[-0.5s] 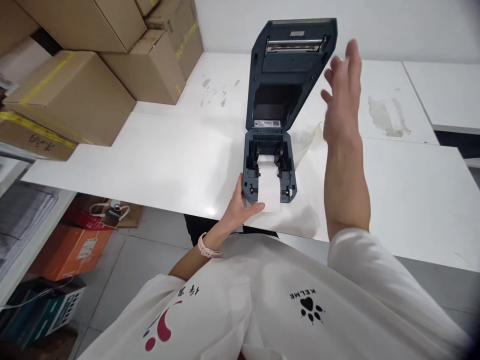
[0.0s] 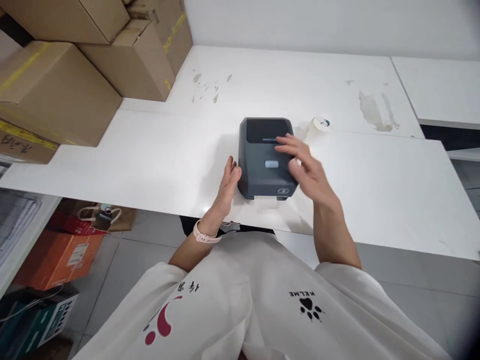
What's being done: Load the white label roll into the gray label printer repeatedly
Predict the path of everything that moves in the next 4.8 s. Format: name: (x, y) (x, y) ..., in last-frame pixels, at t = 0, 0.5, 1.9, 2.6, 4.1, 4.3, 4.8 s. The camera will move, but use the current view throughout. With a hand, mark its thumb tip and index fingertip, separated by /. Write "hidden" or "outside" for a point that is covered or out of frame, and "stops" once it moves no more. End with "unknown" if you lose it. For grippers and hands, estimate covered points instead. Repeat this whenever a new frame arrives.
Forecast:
gray label printer: (266, 158) (267, 158) (268, 131) (266, 129) (265, 122) stops
small white label roll: (262, 160) (262, 160) (262, 160) (260, 158) hidden (320, 154) (320, 154)
large white label roll: (318, 131) (318, 131) (318, 131) (318, 131) (259, 151) stops
left hand: (237, 165)/(232, 155) (252, 178)/(237, 161) (255, 158)/(241, 136) (246, 161)/(240, 131) stops
right hand: (290, 163)/(273, 151) (280, 171)/(270, 154) outside (262, 164)/(251, 158) (259, 163)/(251, 146) (258, 163)/(250, 144) (259, 192)/(249, 179)

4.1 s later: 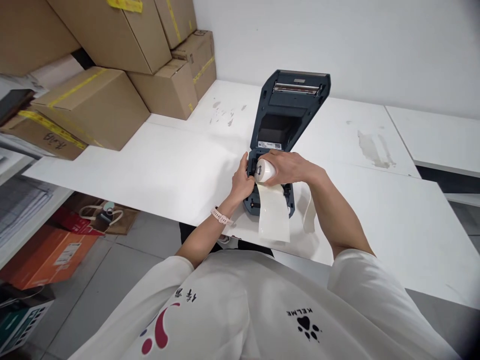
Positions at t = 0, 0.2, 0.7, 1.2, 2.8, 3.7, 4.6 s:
gray label printer: (274, 147) (274, 148) (273, 148) (272, 149) (271, 179) (271, 183) (273, 183)
left hand: (253, 178)/(247, 152) (252, 179)/(246, 152) (254, 178)/(249, 154) (253, 177)/(249, 154) (258, 193)/(248, 176) (264, 221)/(259, 232) (254, 206)/(252, 181)
right hand: (265, 182)/(259, 166) (264, 181)/(258, 164) (263, 208)/(255, 195) (263, 207)/(253, 195) (283, 195)/(291, 178) (280, 193)/(295, 172) (286, 179)/(296, 164)

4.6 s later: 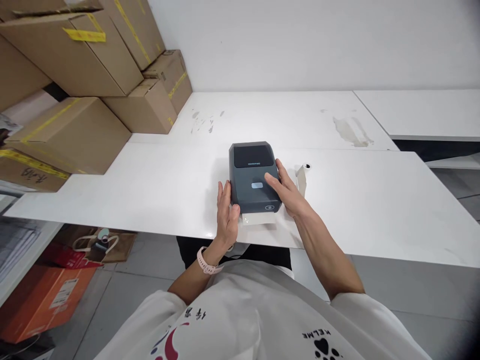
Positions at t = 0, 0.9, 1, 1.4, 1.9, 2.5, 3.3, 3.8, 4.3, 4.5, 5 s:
gray label printer: (254, 178) (253, 177) (253, 178) (252, 178) (253, 155) (252, 146) stops
small white label roll: (306, 169) (306, 169) (306, 169) (306, 169) (306, 169) (306, 169) (306, 169) (306, 169) (249, 161) (249, 169) (247, 174)
large white label roll: hidden hidden hidden hidden (251, 171) (248, 170) (302, 136) (293, 149) stops
left hand: (238, 203)/(234, 180) (231, 197)/(225, 178) unknown
right hand: (265, 171)/(276, 157) (275, 170)/(276, 158) (275, 171)/(276, 159) (275, 170)/(276, 158) (305, 71)/(290, 62) (246, 166)/(241, 156) (296, 144)/(303, 125) (308, 172)/(307, 158) (248, 165)/(240, 157) (247, 170)/(239, 164) (259, 201)/(244, 195)

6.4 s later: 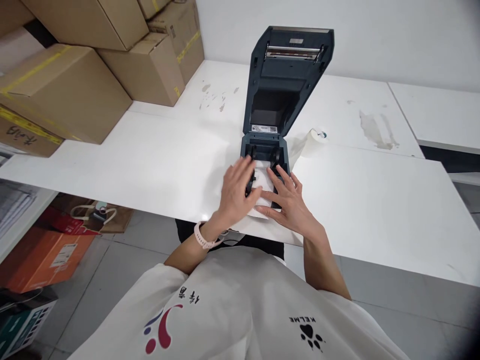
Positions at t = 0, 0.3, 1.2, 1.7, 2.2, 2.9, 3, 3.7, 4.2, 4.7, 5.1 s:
gray label printer: (269, 135) (269, 135) (269, 135) (269, 135) (269, 135) (269, 135) (268, 134) (267, 168) (266, 168) (264, 168) (267, 149)
left hand: (259, 186)/(256, 162) (267, 218)/(268, 193) (270, 162)/(264, 159) (255, 163)/(259, 165) (258, 160)/(262, 166) (249, 155)/(254, 154) (230, 158)/(234, 155) (261, 176)/(247, 155) (260, 212)/(258, 227) (259, 211)/(261, 226) (243, 159)/(236, 143)
right hand: (258, 208)/(254, 193) (267, 211)/(259, 194) (262, 213)/(258, 200) (263, 227)/(259, 198) (271, 209)/(258, 205) (421, 16)/(349, 16) outside/(301, 39) (276, 182)/(266, 162) (277, 185)/(273, 175) (272, 197)/(268, 179) (344, 89)/(354, 25)

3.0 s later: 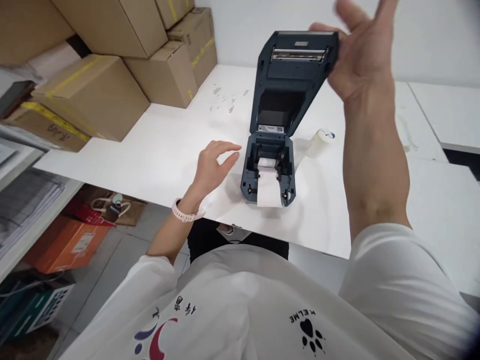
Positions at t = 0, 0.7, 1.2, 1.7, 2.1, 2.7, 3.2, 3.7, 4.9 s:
gray label printer: (275, 132) (273, 166) (272, 166) (270, 166) (273, 147) (276, 134) stops
small white label roll: (267, 164) (267, 164) (267, 164) (267, 164) (267, 164) (266, 163) (341, 163) (332, 170) (332, 170)
large white label roll: (322, 142) (322, 142) (322, 142) (322, 142) (322, 142) (322, 142) (322, 142) (325, 142) (269, 160)
left hand: (237, 154)/(241, 151) (266, 172)/(254, 152) (264, 207)/(262, 222) (264, 206)/(265, 221) (250, 156)/(244, 141) (254, 164)/(253, 138) stops
right hand: outside/(309, 41) (281, 178)/(271, 159) (281, 181)/(278, 171) (276, 193)/(274, 175) (345, 86)/(356, 26) (268, 165)/(263, 163) (331, 170)/(335, 160) (323, 154)/(328, 134) (269, 173)/(260, 155)

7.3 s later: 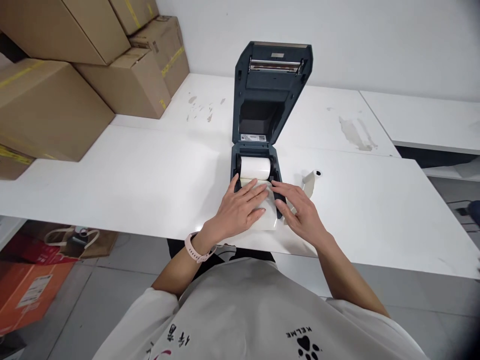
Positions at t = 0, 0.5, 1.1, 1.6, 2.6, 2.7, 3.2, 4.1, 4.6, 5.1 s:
gray label printer: (258, 141) (258, 141) (260, 149) (259, 175) (258, 176) (258, 176) (258, 176) (257, 147) (259, 139) (259, 140)
large white label roll: (255, 168) (255, 168) (255, 168) (255, 168) (255, 168) (255, 168) (255, 168) (255, 168) (255, 168) (282, 160)
left hand: (264, 208)/(275, 191) (268, 216)/(275, 194) (213, 205)/(225, 201) (246, 188)/(231, 169) (258, 221)/(254, 235) (257, 223)/(252, 237) (236, 206)/(226, 183) (238, 160)/(229, 147) (235, 176)/(236, 155) (236, 176)/(235, 154)
right hand: (278, 203)/(267, 188) (280, 198)/(272, 181) (380, 43)/(295, 84) (275, 188)/(286, 166) (273, 191)/(281, 168) (272, 188)/(286, 163) (262, 184)/(284, 150) (303, 77)/(323, 51) (251, 150)/(251, 138) (279, 178)/(264, 139)

